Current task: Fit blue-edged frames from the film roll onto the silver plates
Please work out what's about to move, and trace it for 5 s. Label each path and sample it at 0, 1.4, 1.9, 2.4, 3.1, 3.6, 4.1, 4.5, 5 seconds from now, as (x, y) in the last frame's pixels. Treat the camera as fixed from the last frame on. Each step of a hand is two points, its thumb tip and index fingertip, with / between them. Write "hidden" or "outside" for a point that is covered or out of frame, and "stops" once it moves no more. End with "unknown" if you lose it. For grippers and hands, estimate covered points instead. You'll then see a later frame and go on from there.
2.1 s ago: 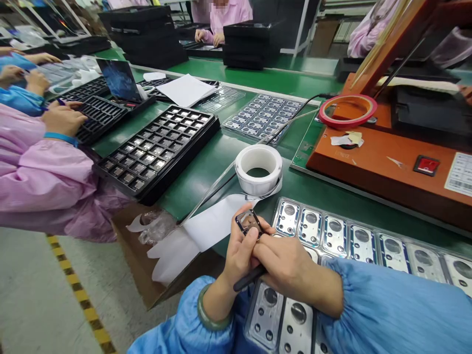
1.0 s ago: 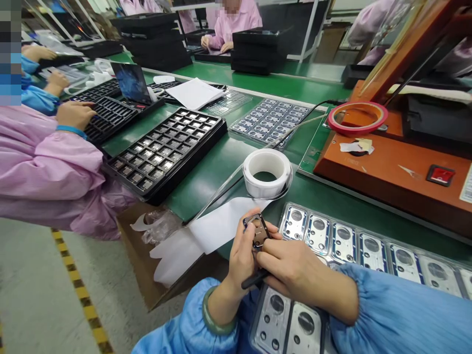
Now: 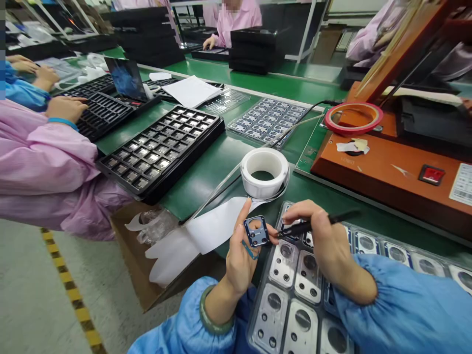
silver plate with blue edging: (257, 232) (267, 238) stops
black tweezers: (319, 222) (301, 210) (300, 211) (300, 211) (303, 210) (299, 210) (305, 208) (307, 208) (309, 207)
left hand: (240, 222)/(248, 200) (252, 225)/(264, 208) (252, 225)/(266, 209) (253, 225)/(267, 209) (254, 225)/(270, 212) (254, 226)/(271, 214) (254, 226)/(275, 218) stops
right hand: (313, 214)/(286, 219) (288, 209)/(294, 211) (287, 210)/(291, 211) (285, 211)/(290, 211) (290, 206)/(295, 210) (286, 205)/(292, 209) (295, 201)/(299, 206) stops

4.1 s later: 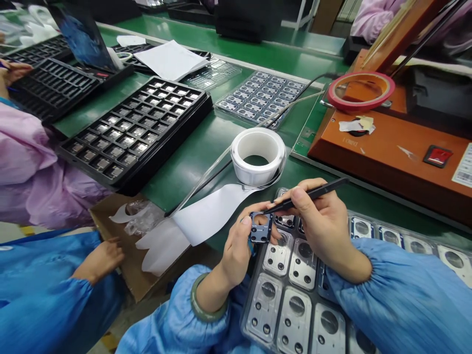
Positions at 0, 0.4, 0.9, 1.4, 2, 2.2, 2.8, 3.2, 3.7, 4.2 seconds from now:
black tweezers: (305, 197) (307, 196) (309, 195) (312, 199) (317, 197) (310, 196) (311, 198) (307, 197) (306, 196) (307, 202)
left hand: (247, 216)/(269, 207) (246, 216)/(267, 207) (246, 216)/(267, 207) (246, 215)/(267, 207) (251, 216)/(269, 208) (254, 217)/(268, 208) (255, 214)/(267, 214) (254, 213)/(266, 214) (256, 213)/(266, 215) (258, 211)/(267, 215)
right hand: (293, 189)/(297, 194) (293, 188)/(298, 194) (294, 186)/(298, 193) (298, 189)/(302, 196) (306, 190)/(308, 193) (299, 189)/(302, 193) (294, 194)/(300, 197) (291, 191)/(294, 194) (289, 192)/(292, 193) (287, 201)/(289, 200)

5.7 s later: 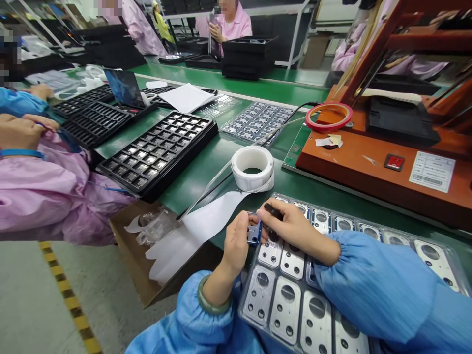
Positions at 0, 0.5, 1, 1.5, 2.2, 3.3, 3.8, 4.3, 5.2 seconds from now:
silver plate with blue edging: (254, 230) (254, 230) (249, 223) (245, 212) (417, 240) (401, 244) (405, 252) (384, 263) hidden
black tweezers: (274, 212) (276, 211) (261, 226) (265, 213) outside outside outside hidden hidden
clear tray of silver plates: (336, 277) (336, 277) (336, 277) (336, 277) (336, 277) (336, 277) (332, 276) (326, 266) (326, 266)
white film roll: (253, 168) (253, 168) (253, 168) (253, 168) (253, 168) (253, 168) (253, 168) (253, 168) (259, 158)
left hand: (245, 212)/(259, 223) (245, 211)/(258, 222) (236, 210)/(249, 218) (240, 211)/(252, 204) (256, 218)/(258, 213) (258, 219)/(253, 204) unknown
right hand: (255, 212)/(262, 219) (255, 217)/(260, 218) (255, 232)/(251, 217) (260, 217)/(261, 214) (428, 247)/(431, 247) outside outside unknown

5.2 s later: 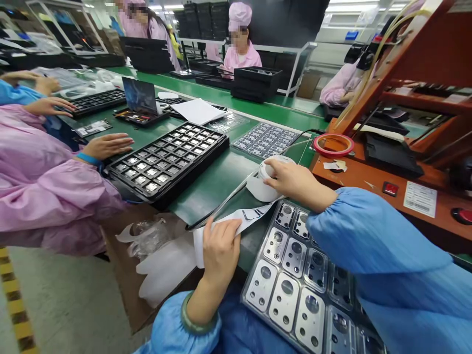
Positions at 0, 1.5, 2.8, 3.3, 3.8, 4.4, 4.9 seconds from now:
left hand: (235, 229)/(242, 223) (200, 270)/(208, 253) (252, 187)/(248, 189) (260, 202)/(264, 199) (253, 190)/(255, 190) (249, 189)/(256, 185) (244, 194)/(251, 191)
right hand: (267, 181)/(265, 164) (257, 185)/(262, 177) (284, 197)/(275, 186) (287, 198)/(280, 199) (284, 204)/(284, 208) (286, 196)/(278, 193) (275, 193)/(270, 188)

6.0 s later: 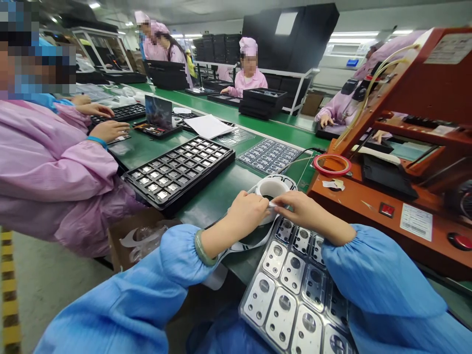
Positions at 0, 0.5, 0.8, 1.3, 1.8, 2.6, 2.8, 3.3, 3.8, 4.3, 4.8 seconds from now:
white film roll: (274, 194) (273, 191) (272, 191) (272, 192) (271, 193) (275, 191) (275, 190) (281, 186) stops
left hand: (269, 212)/(262, 210) (265, 207)/(262, 210) (264, 207)/(262, 210) (204, 211)/(206, 212) unknown
right hand: (275, 209)/(270, 207) (272, 207)/(269, 207) (269, 204)/(269, 205) (269, 201)/(266, 202) (276, 205)/(274, 197) (266, 200)/(263, 187) (274, 195)/(265, 186) (271, 197)/(270, 181) (246, 238)/(241, 232) (226, 266)/(222, 248) (224, 266)/(218, 250)

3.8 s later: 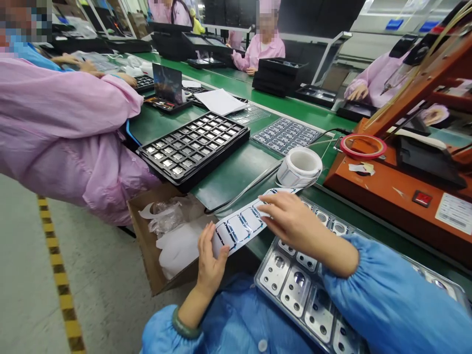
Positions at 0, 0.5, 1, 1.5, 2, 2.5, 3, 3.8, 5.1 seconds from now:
thin blue-edged frame: (223, 239) (223, 239) (223, 239) (223, 239) (230, 237) (248, 254) (311, 247) (466, 267) outside
left hand: (225, 245)/(214, 226) (220, 238)/(203, 225) (221, 234)/(208, 226) (220, 232)/(213, 229) (220, 237)/(219, 232) (232, 260)/(237, 259) (281, 239)/(278, 234) (371, 243)/(365, 226) (441, 287)/(430, 293)
right hand: (264, 216)/(257, 210) (240, 241)/(236, 224) (239, 241)/(232, 226) (240, 240)/(232, 225) (240, 240)/(233, 224) (247, 232)/(235, 222) (309, 252)/(302, 251) (456, 273)/(450, 288) (464, 298)/(467, 314)

